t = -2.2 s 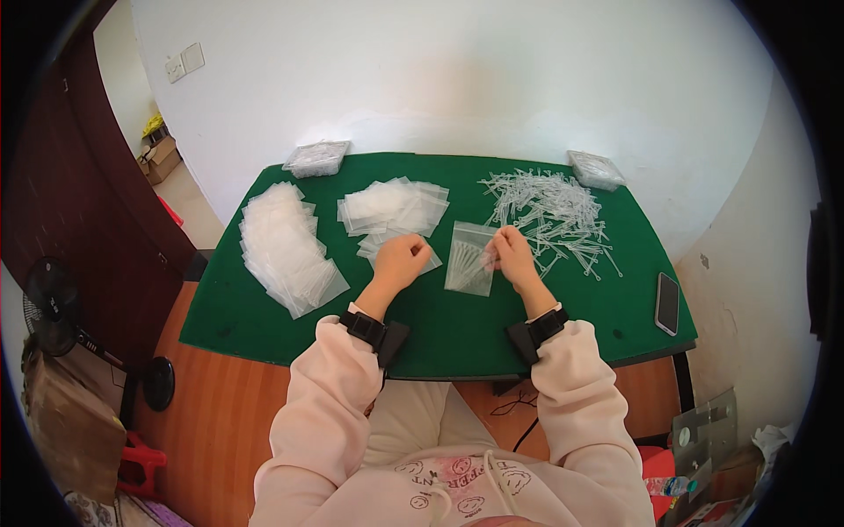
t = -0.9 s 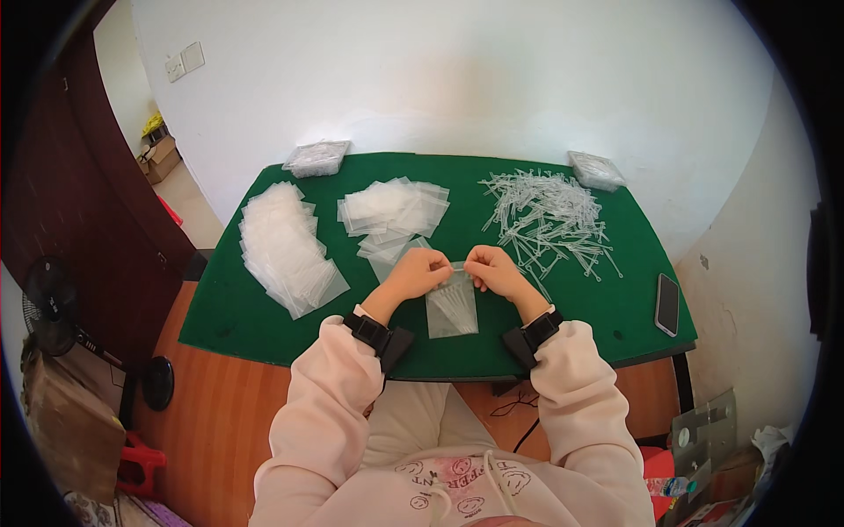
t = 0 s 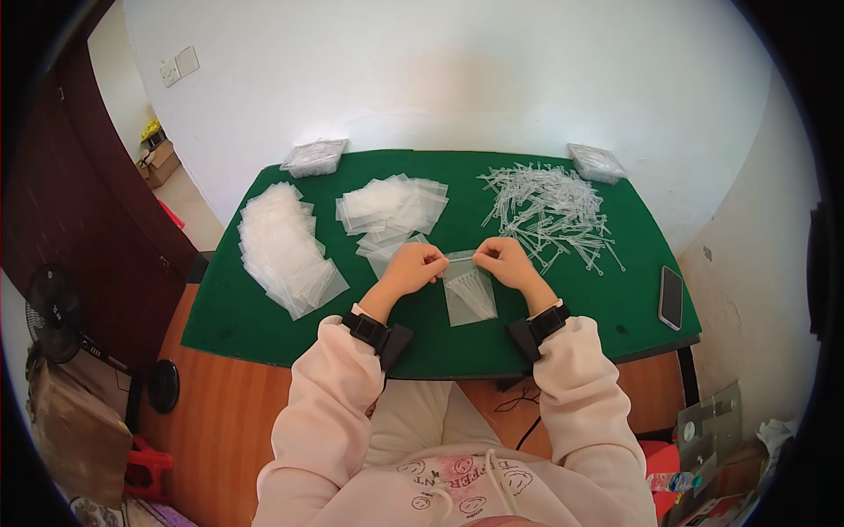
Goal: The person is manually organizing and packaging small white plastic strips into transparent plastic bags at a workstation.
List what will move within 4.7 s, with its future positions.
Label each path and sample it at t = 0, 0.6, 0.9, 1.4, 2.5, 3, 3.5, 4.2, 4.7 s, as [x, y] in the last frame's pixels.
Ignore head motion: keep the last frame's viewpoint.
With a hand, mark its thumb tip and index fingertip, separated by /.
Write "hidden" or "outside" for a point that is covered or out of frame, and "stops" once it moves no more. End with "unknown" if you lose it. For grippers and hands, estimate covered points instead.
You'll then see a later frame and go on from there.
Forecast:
clear zip bag filled with plastic strips: [468, 289] [457, 300] [462, 287] [479, 274] [450, 270] [303, 272] stops
left hand: [445, 262]/[442, 269] [452, 271]/[448, 267] [447, 263]/[443, 262] [449, 264]/[442, 266] [427, 261]/[423, 267] [292, 288]/[284, 287] [328, 294]/[306, 236] [331, 244]/[320, 192] outside
right hand: [475, 259]/[478, 260] [462, 266]/[465, 268] [468, 252]/[472, 255] [484, 237]/[487, 242] [476, 243]/[479, 251] [467, 249]/[472, 258] [468, 254]/[472, 259] [456, 266]/[460, 264] [458, 265]/[463, 265]

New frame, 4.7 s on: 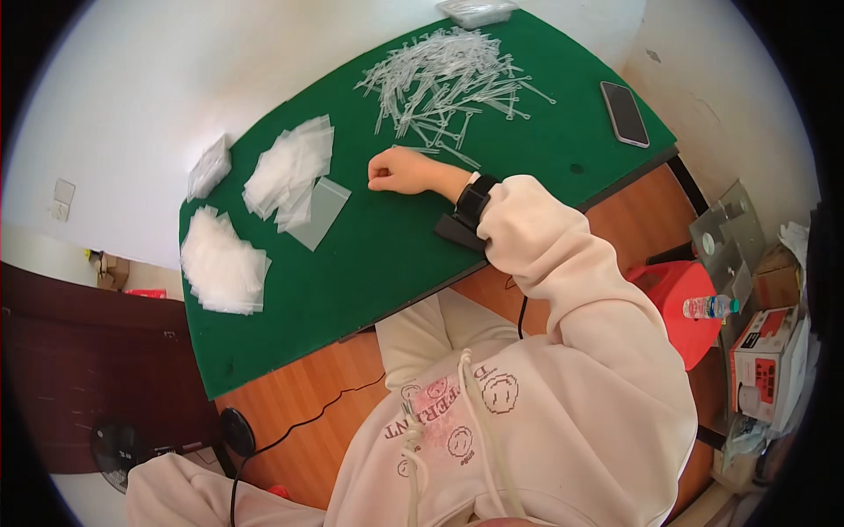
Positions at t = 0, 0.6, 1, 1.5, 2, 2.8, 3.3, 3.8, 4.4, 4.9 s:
right hand: [371, 187]/[378, 183] [374, 191]/[380, 187] [380, 196]/[385, 191] [380, 193]/[382, 188] [377, 182]/[380, 178] [373, 187]/[373, 181] [377, 195]/[379, 189] [390, 203]/[390, 197] [396, 203]/[396, 198] [398, 209]/[398, 204]

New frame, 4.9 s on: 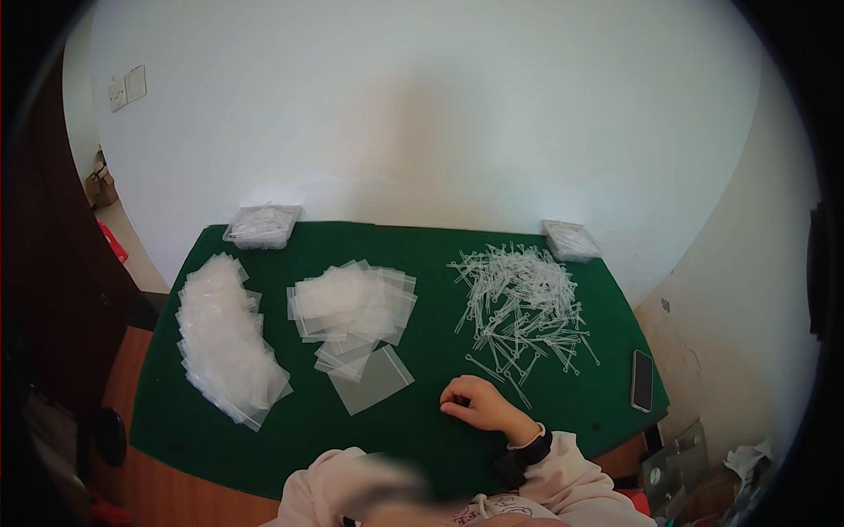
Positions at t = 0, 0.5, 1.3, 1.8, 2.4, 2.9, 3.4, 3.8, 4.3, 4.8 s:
left hand: outside outside outside outside [222, 522]/[326, 500] outside outside outside outside/[179, 465] [154, 524]/[122, 460]
right hand: [446, 408]/[447, 403] [445, 406]/[448, 401] [446, 408]/[449, 403] [446, 409]/[449, 405] [445, 411]/[447, 406] [445, 410]/[447, 403] [446, 405]/[448, 400] [446, 408]/[449, 401] [442, 405]/[444, 401] [479, 283]/[495, 263]

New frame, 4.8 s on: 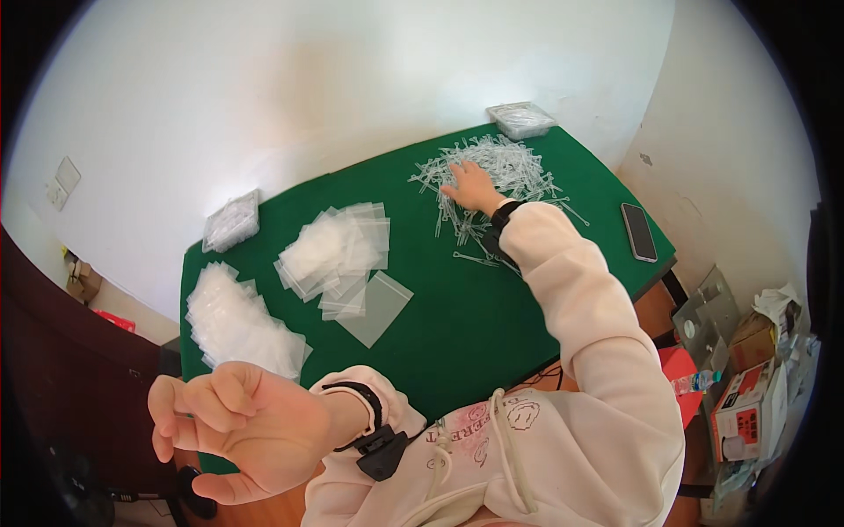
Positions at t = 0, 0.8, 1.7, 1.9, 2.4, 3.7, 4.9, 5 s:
heap of clear plastic strips: [491, 178] [484, 205] [491, 198] stops
clear plastic strip with looped end: hidden hidden [500, 324] [511, 350] stops
left hand: [206, 501]/[165, 453] [192, 494]/[170, 465] [205, 502]/[201, 481] [213, 506]/[211, 484] [221, 511]/[228, 488] unknown
right hand: [443, 188]/[451, 164] [455, 311]/[437, 270] [452, 284]/[441, 248] [465, 279]/[454, 245] [491, 239]/[483, 229] [503, 239]/[490, 235] [428, 282]/[414, 255] [425, 286]/[411, 256]

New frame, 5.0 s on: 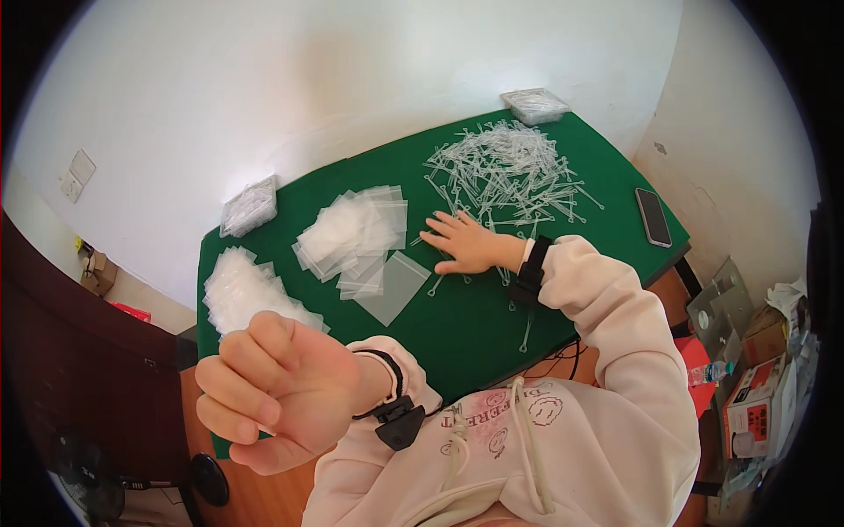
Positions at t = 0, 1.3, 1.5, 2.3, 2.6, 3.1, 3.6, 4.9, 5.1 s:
small bunch of clear plastic strips: hidden hidden hidden hidden [520, 276] [525, 294] [516, 242] [532, 256] [530, 253]
small bunch of clear plastic strips: hidden [489, 286] [489, 286] [489, 286] [489, 286] [479, 298] [485, 282] [480, 248] [499, 242]
left hand: [236, 462]/[262, 431] [267, 451]/[295, 410] [298, 442]/[325, 396] [545, 269]/[530, 251] [482, 241]/[478, 236] [469, 299]/[478, 297] [478, 274]/[479, 267] [477, 254]/[473, 254] [491, 250]/[488, 249]
right hand: [442, 266]/[428, 236] [474, 243]/[482, 201] [476, 231]/[491, 191] [487, 215]/[499, 182] [504, 227]/[500, 220] [527, 286]/[517, 281] [505, 237]/[502, 229] [518, 255]/[522, 246] [519, 254]/[524, 247]

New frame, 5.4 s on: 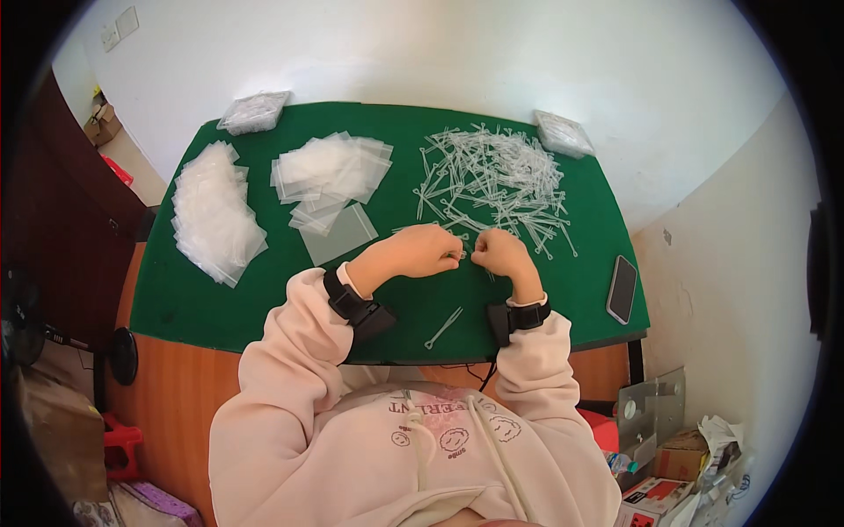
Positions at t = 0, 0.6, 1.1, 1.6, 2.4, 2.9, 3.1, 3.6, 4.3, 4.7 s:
clear plastic strip with looped end: [444, 327] [437, 338] [438, 338] [459, 320] [459, 233] hidden hidden hidden hidden hidden
small bunch of clear plastic strips: [484, 262] [499, 215] [491, 225] [490, 259] [475, 240] [467, 249] [468, 249] [473, 247] [479, 243] [460, 245]
small bunch of clear plastic strips: [462, 250] hidden hidden hidden [457, 231] [453, 233] [450, 231] [448, 223] [437, 210] [430, 218]
left hand: [453, 261]/[452, 260] [433, 334]/[445, 332] [432, 336]/[440, 330] [449, 319]/[453, 312] [457, 224]/[460, 234] [454, 230]/[451, 240] [451, 227]/[449, 237] [450, 222]/[447, 217] [429, 195]/[434, 200] [423, 221]/[431, 232]
right hand: [478, 254]/[484, 252] [495, 209]/[490, 204] [487, 210]/[483, 222] [480, 252]/[489, 250] [472, 226]/[468, 220] [454, 234]/[452, 226] [451, 237]/[452, 230] [465, 240]/[470, 235] [468, 232]/[461, 226] [467, 218]/[458, 221]

